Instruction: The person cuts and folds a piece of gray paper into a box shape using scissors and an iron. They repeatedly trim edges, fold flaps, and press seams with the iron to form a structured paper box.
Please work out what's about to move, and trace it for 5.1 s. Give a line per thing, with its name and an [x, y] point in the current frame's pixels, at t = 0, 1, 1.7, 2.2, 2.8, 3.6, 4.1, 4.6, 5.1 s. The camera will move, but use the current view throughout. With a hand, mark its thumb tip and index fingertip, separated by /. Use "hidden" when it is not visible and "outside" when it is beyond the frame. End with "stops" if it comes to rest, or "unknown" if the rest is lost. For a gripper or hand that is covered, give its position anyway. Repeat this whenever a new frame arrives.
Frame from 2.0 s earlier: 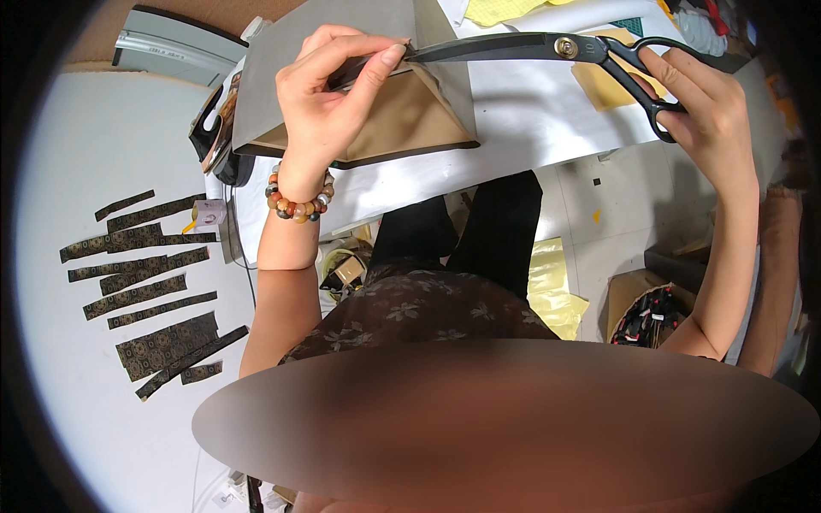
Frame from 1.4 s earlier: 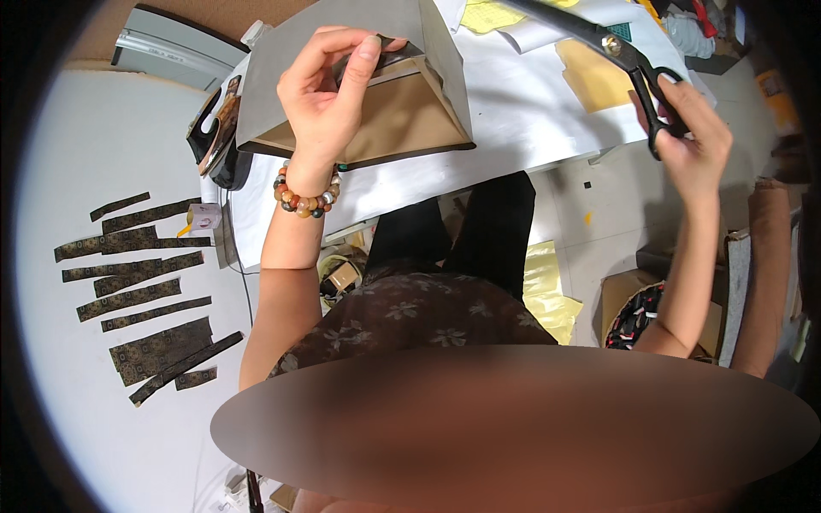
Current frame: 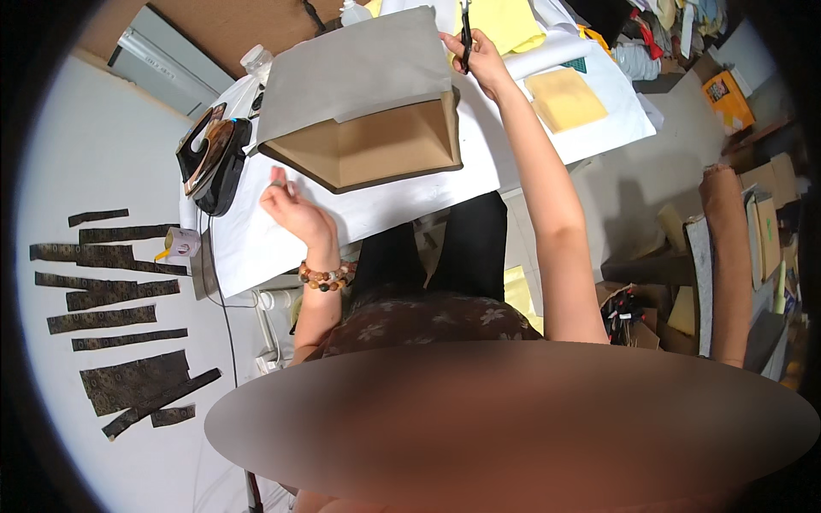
large black scissors: [466, 31] [446, 127] [485, 169] [486, 155] [471, 139] [356, 137] [292, 156] stops
gray paper-covered cardboard box: [362, 100] [345, 154] [333, 164] [333, 164] [340, 163] [300, 166] [281, 172] [288, 171] [292, 167]
gray paper scrap: [290, 187] [274, 134] hidden hidden hidden hidden hidden hidden hidden
left hand: [268, 188]/[273, 184] [247, 134]/[254, 127] [235, 259]/[236, 262] [212, 278]/[213, 280] [260, 233]/[240, 210] [234, 224]/[207, 210] [261, 243]/[254, 235] [265, 248]/[263, 238] [267, 245]/[263, 239]
right hand: [445, 40]/[455, 43] [402, 197]/[438, 174] [452, 206]/[461, 202] [455, 195]/[467, 192] [438, 187]/[452, 182] [343, 206]/[355, 191] [287, 234]/[296, 211] [285, 232]/[294, 211] [280, 232]/[292, 209]

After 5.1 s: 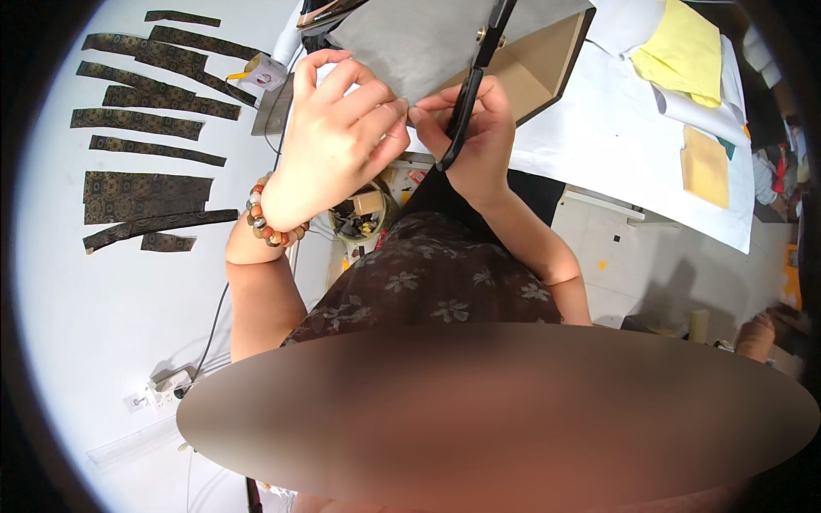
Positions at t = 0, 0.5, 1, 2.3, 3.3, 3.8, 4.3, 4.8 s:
large black scissors: [486, 46] [466, 45] [475, 46] [467, 39] [477, 31] [550, 88] [531, 69] [518, 57]
left hand: [393, 120]/[395, 110] [376, 92]/[373, 88] [369, 92]/[368, 86] [368, 100]/[384, 93] [384, 97]/[383, 89] [371, 97]/[372, 94] [371, 98]/[371, 98] [368, 114]/[373, 106]
right hand: [413, 114]/[446, 98] [407, 116]/[438, 99] [410, 120]/[441, 102] [407, 119]/[439, 97] [491, 89]/[508, 56] [619, 127]/[604, 83] [609, 96]/[587, 51] [607, 73]/[570, 38]

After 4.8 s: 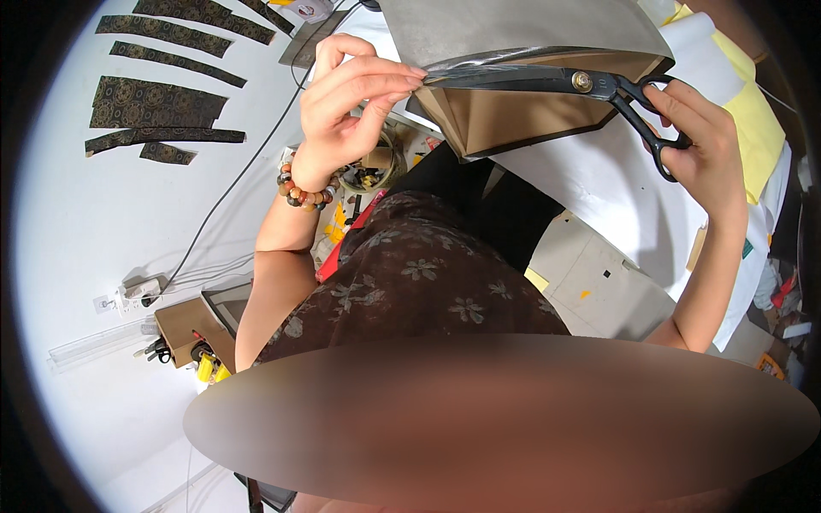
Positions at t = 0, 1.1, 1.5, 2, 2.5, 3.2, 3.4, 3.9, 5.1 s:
large black scissors: [585, 83] [580, 58] [586, 63] [586, 70] [583, 69] [584, 68] [586, 70] [583, 71] [595, 79]
right hand: [667, 139]/[648, 91] [673, 93]/[642, 46] [683, 102]/[653, 52] [672, 114]/[651, 61] [675, 111]/[646, 59] [672, 108]/[646, 58] [673, 109]/[647, 59] [670, 113]/[647, 66] [684, 116]/[666, 68]

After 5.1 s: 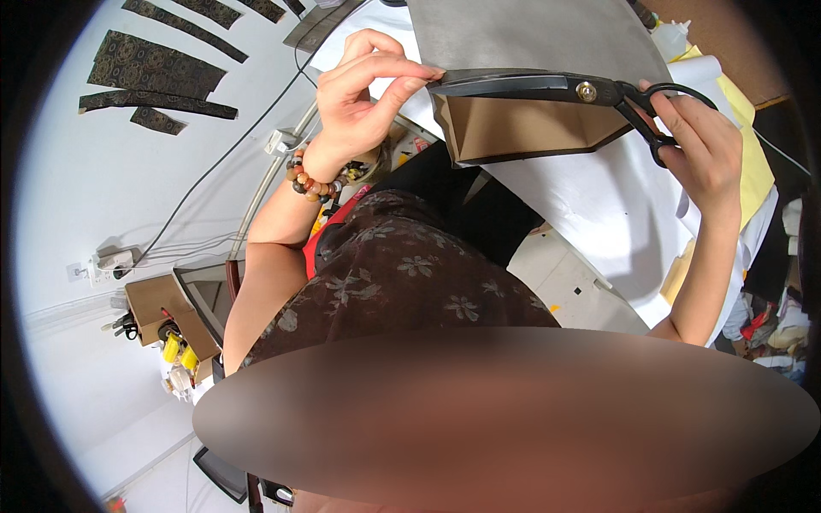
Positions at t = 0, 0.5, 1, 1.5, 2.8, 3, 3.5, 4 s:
large black scissors: [588, 92] [589, 95] [599, 103] [684, 227] [638, 234] [639, 228] stops
gray paper-covered cardboard box: [531, 58] [533, 57] [539, 59] [547, 67] [562, 95] [558, 90] [550, 79] [530, 91]
gray paper scrap: hidden hidden [422, 72] [277, 37] hidden hidden hidden hidden
left hand: [418, 77]/[423, 70] [427, 83]/[433, 74] [406, 73]/[419, 63] [283, 34]/[282, 40] [486, 120]/[508, 101] [486, 115]/[507, 98] [490, 100]/[506, 82] [470, 89]/[496, 60]
right hand: [667, 137]/[656, 91] [667, 144]/[657, 98] [673, 149]/[666, 107] [646, 237]/[662, 239] [609, 253]/[618, 260] [617, 247]/[628, 252] [548, 168]/[554, 161] [608, 181]/[612, 178]

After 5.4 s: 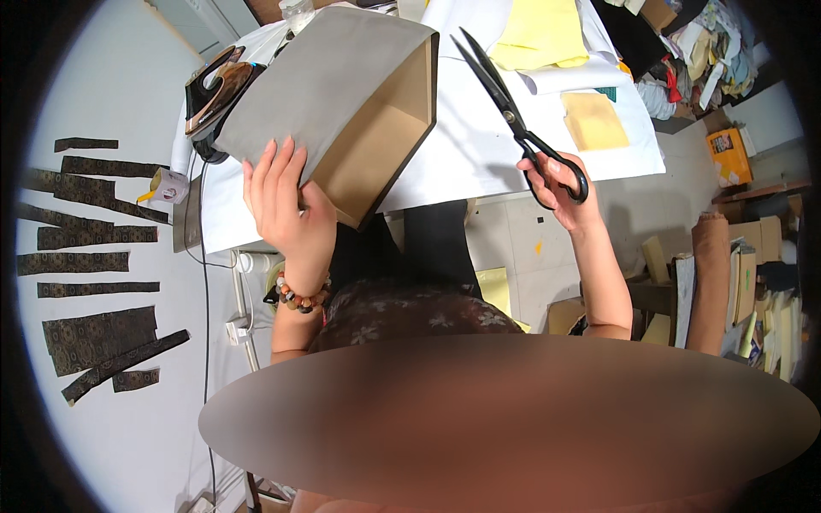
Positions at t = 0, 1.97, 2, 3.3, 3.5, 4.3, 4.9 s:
large black scissors: [513, 122] [492, 177] [492, 177] [531, 174] [550, 182] [515, 253] [503, 299]
gray paper-covered cardboard box: [336, 109] [326, 116] [326, 116] [339, 111] [331, 119] [375, 174] [374, 174]
left hand: [291, 183]/[301, 150] [235, 189]/[237, 181] [235, 189]/[238, 181] [256, 174]/[251, 162] [274, 187]/[213, 181] [308, 202]/[295, 196] [419, 275]/[420, 265]
right hand: [548, 159]/[522, 164] [531, 234]/[493, 231] [532, 234]/[493, 231] [553, 235]/[536, 232] [550, 240]/[540, 226] [507, 290]/[507, 286] [490, 333]/[498, 327]

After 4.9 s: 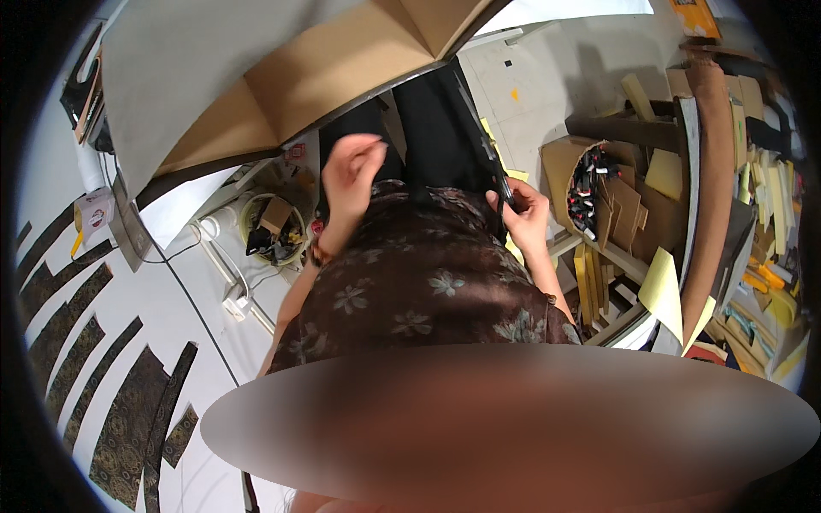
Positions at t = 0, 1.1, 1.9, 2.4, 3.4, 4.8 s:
large black scissors: [490, 149] [505, 126] [513, 124] [511, 124] [507, 120] [363, 179]
gray paper-covered cardboard box: [276, 64] [235, 77] [245, 75] [245, 76] [247, 79] [359, 45]
left hand: [378, 153]/[375, 141] [442, 44]/[457, 39] [449, 40]/[465, 36] unknown
right hand: [488, 193]/[494, 183] [505, 179]/[510, 167] [513, 176]/[515, 162] [511, 175]/[512, 163] [505, 172]/[508, 159] [399, 197]/[392, 224]

